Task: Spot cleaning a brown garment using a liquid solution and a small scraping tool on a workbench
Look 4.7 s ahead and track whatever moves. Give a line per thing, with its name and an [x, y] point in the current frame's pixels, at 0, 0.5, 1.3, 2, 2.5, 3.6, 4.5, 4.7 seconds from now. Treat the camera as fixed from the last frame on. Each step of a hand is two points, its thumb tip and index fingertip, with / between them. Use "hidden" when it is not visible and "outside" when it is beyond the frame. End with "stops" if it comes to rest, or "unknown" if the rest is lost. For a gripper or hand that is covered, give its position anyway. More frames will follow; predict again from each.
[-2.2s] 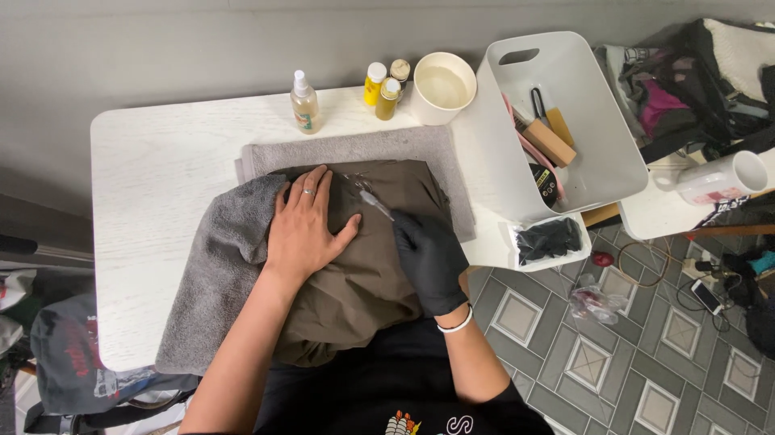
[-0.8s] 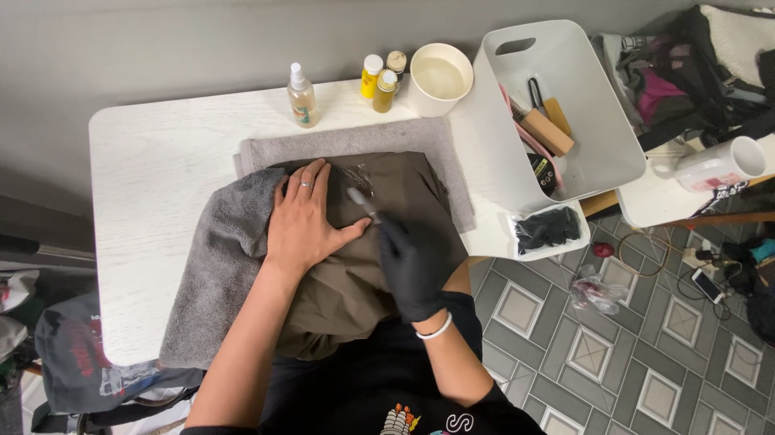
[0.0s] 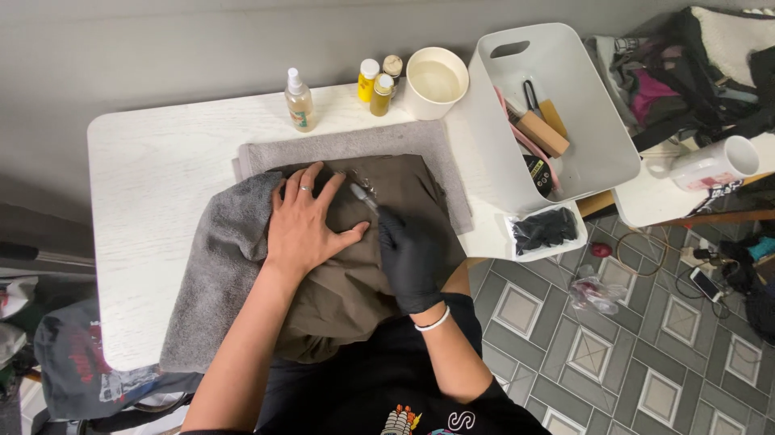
small grey toothbrush: [364, 198] [378, 185] [364, 176] [375, 175] [369, 172] [380, 199] [378, 194] [380, 200]
left hand: [362, 229]/[338, 179] [361, 229]/[333, 179] [359, 229]/[316, 158] [360, 230]/[315, 156] [360, 230]/[316, 155] [361, 231]/[341, 175] stops
right hand: [381, 223]/[382, 210] [388, 210]/[398, 195] [376, 201]/[377, 195] [390, 200]/[393, 186] [384, 193]/[384, 185] [393, 212]/[400, 204] [401, 214]/[392, 211] [391, 210]/[391, 201]

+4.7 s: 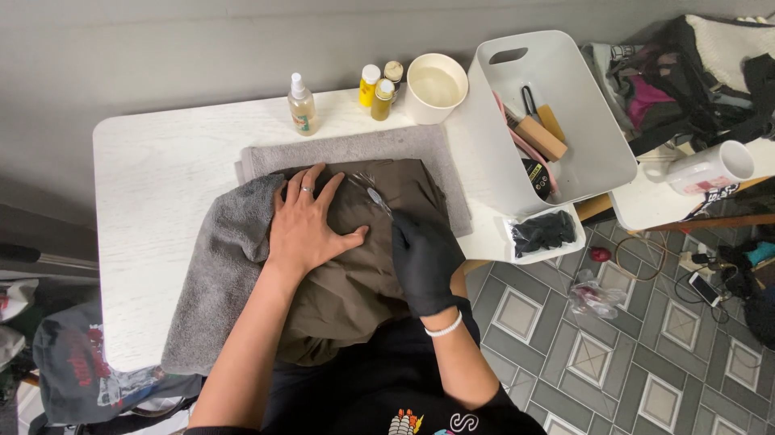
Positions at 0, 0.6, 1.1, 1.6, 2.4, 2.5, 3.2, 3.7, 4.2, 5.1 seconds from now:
small grey toothbrush: [380, 202] [376, 196] [367, 200] [359, 207] [351, 188] [365, 188] [377, 183] [386, 180] [389, 178] [389, 184]
left hand: [361, 232]/[341, 178] [362, 230]/[340, 177] [360, 231]/[335, 172] [359, 233]/[329, 170] [358, 234]/[327, 172] [359, 233]/[328, 172] [388, 217]/[363, 160] [394, 219]/[364, 160] [393, 218]/[363, 159] [393, 219]/[368, 163]
right hand: [391, 212]/[391, 204] [388, 219]/[390, 212] [381, 221]/[380, 213] [377, 233]/[377, 218] [363, 213]/[362, 196] [377, 207]/[377, 199] [394, 204]/[400, 197] [397, 202]/[404, 188] [396, 205]/[403, 185] [406, 204]/[414, 183]

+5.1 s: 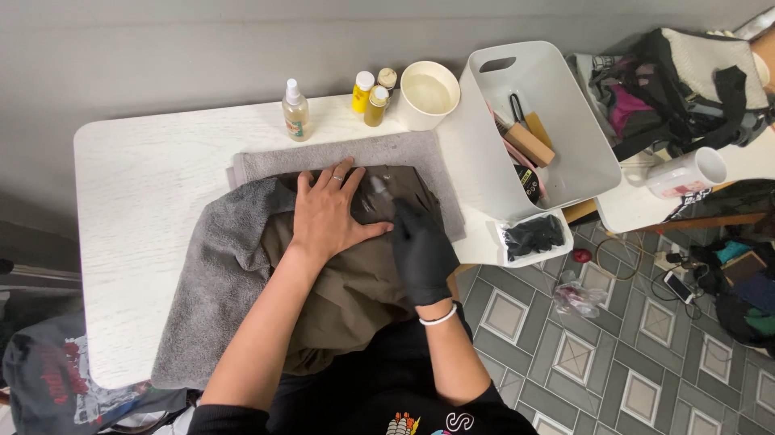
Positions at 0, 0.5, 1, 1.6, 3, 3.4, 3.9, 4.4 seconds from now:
small grey toothbrush: [384, 191] [400, 190] [400, 193] [391, 207] [385, 206] [400, 197] [385, 196] [400, 188]
right hand: [401, 211]/[409, 189] [407, 218]/[413, 202] [410, 223]/[410, 215] [402, 234]/[404, 217] [402, 232]/[397, 217] [411, 225]/[415, 209] [393, 222]/[403, 205] [409, 218]/[417, 199]

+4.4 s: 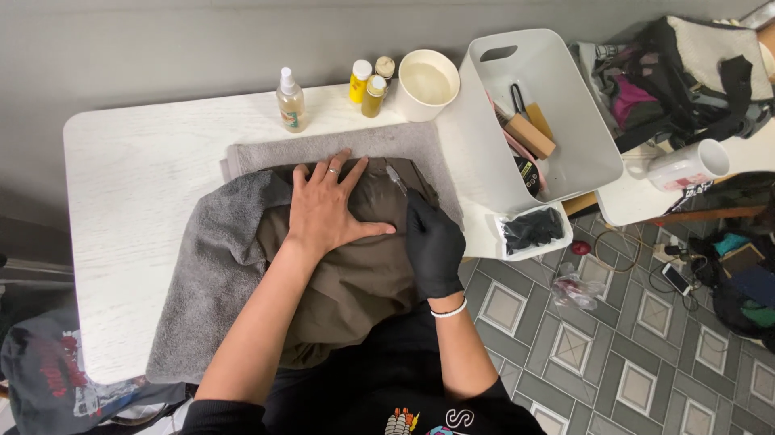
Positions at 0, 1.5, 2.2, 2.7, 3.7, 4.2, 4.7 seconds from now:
small grey toothbrush: [397, 180] [396, 176] [370, 188] [395, 184] [377, 205] [405, 198] [380, 200]
left hand: [393, 230]/[365, 160] [391, 232]/[359, 159] [386, 228]/[347, 154] [389, 231]/[357, 161] stops
right hand: [406, 210]/[415, 191] [401, 207]/[411, 192] [379, 211]/[399, 197] [395, 222]/[413, 199] [410, 227]/[412, 210] [417, 230]/[419, 213] [393, 223]/[390, 209]

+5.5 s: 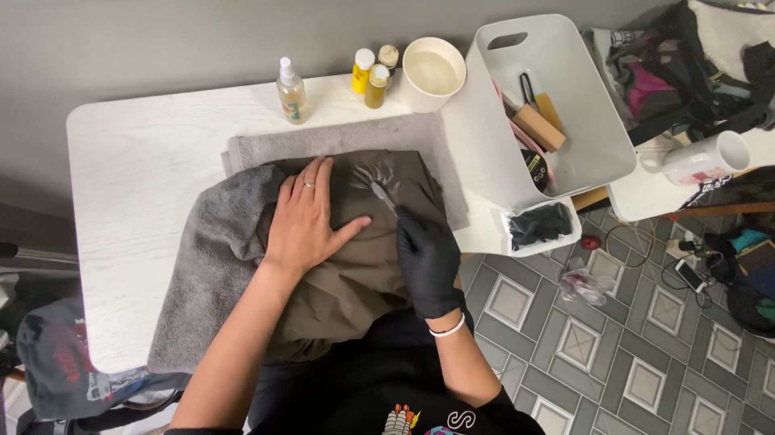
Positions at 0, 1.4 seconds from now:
small grey toothbrush: [384, 197] [402, 161]
right hand: [396, 224]/[402, 209] [412, 187]/[416, 192]

